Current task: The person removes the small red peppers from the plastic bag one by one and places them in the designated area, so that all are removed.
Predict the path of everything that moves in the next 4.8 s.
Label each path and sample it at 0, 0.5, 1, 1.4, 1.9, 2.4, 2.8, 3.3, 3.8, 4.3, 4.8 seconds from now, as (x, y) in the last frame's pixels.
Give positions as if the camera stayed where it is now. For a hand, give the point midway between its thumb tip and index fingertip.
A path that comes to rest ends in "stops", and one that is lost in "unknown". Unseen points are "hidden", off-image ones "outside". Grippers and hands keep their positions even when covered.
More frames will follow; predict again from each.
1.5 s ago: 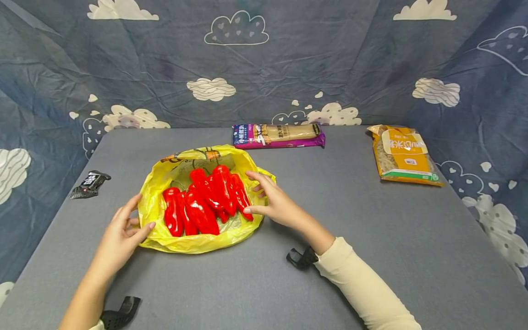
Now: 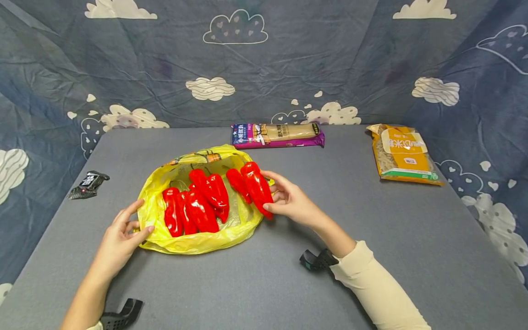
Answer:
small red pepper: (257, 189) (298, 193) (299, 195) (300, 193) (300, 192) stops
small red pepper: (238, 184) (238, 184) (238, 184) (238, 184) (238, 184) (238, 184) (234, 193) (232, 193) (235, 196) (276, 190) (319, 188)
right hand: (270, 190) (308, 193) (308, 194) (310, 190) (278, 178) (246, 185) (241, 190) (236, 191) (241, 193) (285, 189) (327, 185)

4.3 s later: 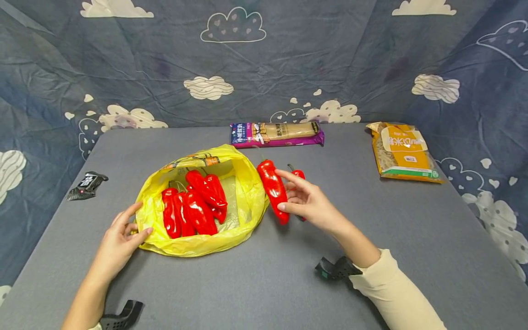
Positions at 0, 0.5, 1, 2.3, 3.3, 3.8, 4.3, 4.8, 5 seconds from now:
small red pepper: (274, 191) (318, 188) (317, 193) (315, 188) stops
small red pepper: (204, 189) (204, 189) (204, 189) (204, 189) (224, 197) (290, 186) (332, 186) (328, 193) (329, 193)
right hand: (284, 189) (327, 185) (324, 189) (221, 185) (237, 199) (303, 188) (344, 184) (341, 192) (341, 191)

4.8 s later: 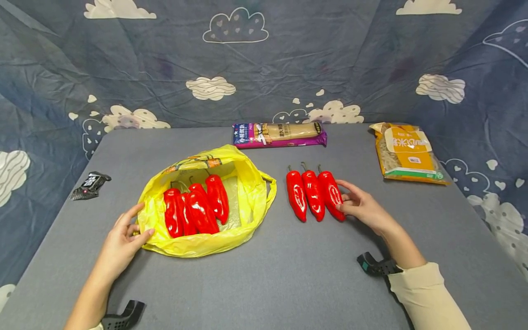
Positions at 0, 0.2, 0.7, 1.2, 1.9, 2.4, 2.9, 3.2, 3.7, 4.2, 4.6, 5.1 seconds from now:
small red pepper: (202, 209) (202, 209) (202, 209) (202, 209) (202, 209) (201, 208) (228, 191) (280, 174) (353, 181) (348, 196) stops
right hand: (344, 193) (343, 192) (322, 178) (237, 197) (205, 205) (206, 210) (238, 182) (290, 164) (359, 166) (353, 181) (354, 176) (308, 162)

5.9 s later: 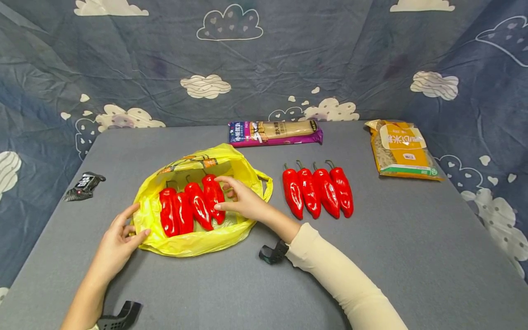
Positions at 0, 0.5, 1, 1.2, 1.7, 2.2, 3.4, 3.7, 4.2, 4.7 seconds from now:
small red pepper: (214, 198) (213, 200) (218, 200) (225, 199) (289, 203) (318, 233) (316, 244) stops
right hand: (223, 192) (218, 198) (225, 198) (234, 199) (298, 206) (326, 232) (313, 220) (273, 201) (215, 201) (202, 206)

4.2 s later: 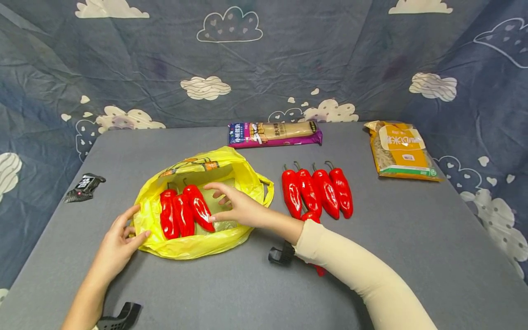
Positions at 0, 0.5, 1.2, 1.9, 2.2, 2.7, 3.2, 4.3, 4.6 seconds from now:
small red pepper: (198, 208) (198, 207) (210, 206) (302, 206) (331, 224) (339, 244) (337, 241) (335, 232) (335, 232)
right hand: (215, 202) (202, 207) (217, 204) (312, 208) (340, 223) (346, 240) (343, 237) (240, 200) (226, 203)

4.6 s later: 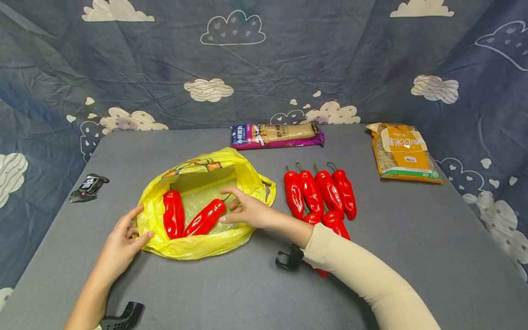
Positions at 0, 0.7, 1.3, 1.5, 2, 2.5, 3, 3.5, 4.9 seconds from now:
small red pepper: (205, 218) (200, 217) (199, 213) (205, 194) (284, 187) (364, 220) (366, 242) (365, 244) (361, 239)
right hand: (229, 204) (211, 207) (215, 197) (221, 180) (291, 164) (369, 195) (364, 214) (362, 219) (226, 203)

